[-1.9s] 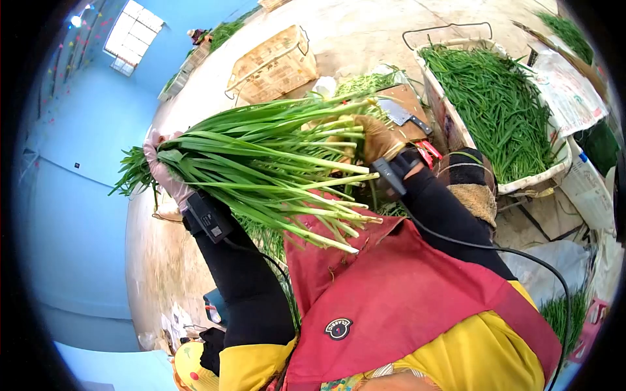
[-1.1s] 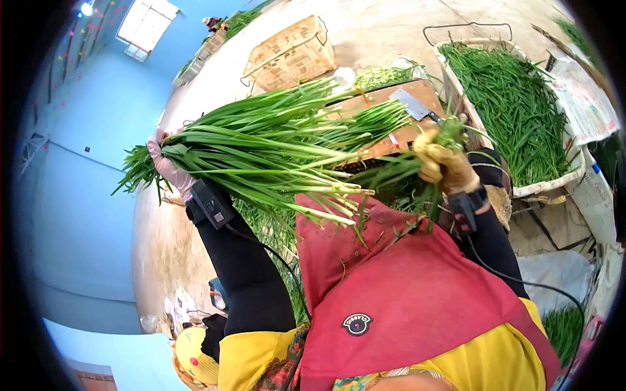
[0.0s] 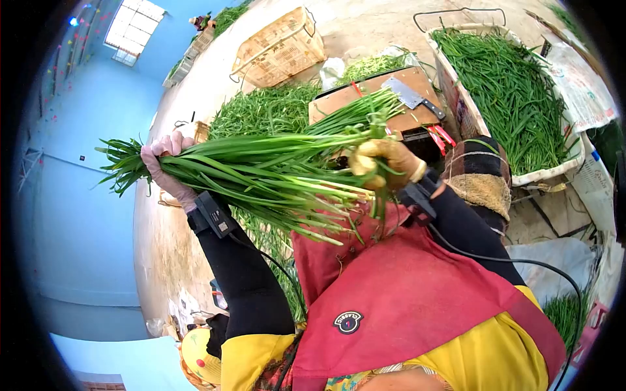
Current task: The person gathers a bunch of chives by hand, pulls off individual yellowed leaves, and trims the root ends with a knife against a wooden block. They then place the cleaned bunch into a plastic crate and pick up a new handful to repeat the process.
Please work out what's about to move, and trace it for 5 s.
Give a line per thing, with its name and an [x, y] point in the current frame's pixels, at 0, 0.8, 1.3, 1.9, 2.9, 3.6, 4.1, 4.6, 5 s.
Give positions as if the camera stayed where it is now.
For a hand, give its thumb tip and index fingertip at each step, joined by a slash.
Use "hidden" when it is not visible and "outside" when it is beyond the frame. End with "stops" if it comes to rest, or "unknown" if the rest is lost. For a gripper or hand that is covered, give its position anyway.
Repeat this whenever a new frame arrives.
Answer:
large bunch of green chives: [243, 173] [217, 164] [237, 161] [233, 159] [247, 186] [226, 152] [224, 127] [234, 123] [237, 121]
handful of loose chive leaf scraps: [372, 161] [392, 188] hidden hidden hidden hidden hidden hidden hidden
left hand: [140, 149]/[160, 157] [122, 168]/[138, 166] [131, 158]/[147, 156] [121, 152]/[135, 153] [114, 155]/[139, 174] [122, 146]/[136, 134] [127, 132]/[144, 111] [143, 119]/[162, 98] [145, 115]/[165, 98]
right hand: [364, 142]/[368, 163] [387, 188]/[380, 172] [318, 153]/[312, 153] [371, 173]/[360, 152] [325, 146]/[297, 145] [390, 181]/[382, 178] [359, 163]/[347, 128] [342, 137]/[332, 133] [349, 145]/[334, 134]

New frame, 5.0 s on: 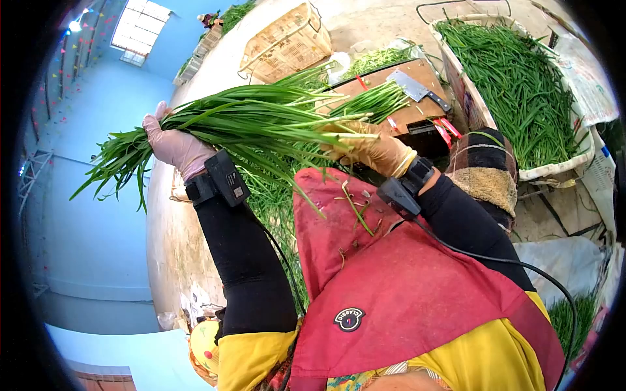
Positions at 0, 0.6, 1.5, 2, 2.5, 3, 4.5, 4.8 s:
large bunch of green chives: [233, 119] [225, 120] [237, 123] [237, 122] [247, 116] [213, 114] [218, 110] [227, 109]
left hand: [146, 118]/[164, 101] [150, 111]/[168, 96] [154, 106]/[163, 97] [155, 107]/[167, 98] [164, 97]/[181, 83] [134, 112]/[149, 93] [137, 104]/[157, 84] [140, 101]/[160, 80]
right hand: [341, 138]/[327, 129] [335, 138]/[331, 122] [350, 128]/[345, 125] [360, 147]/[352, 118] [351, 152]/[353, 144] [383, 155]/[379, 148] [383, 160]/[378, 159] [337, 157]/[338, 159]

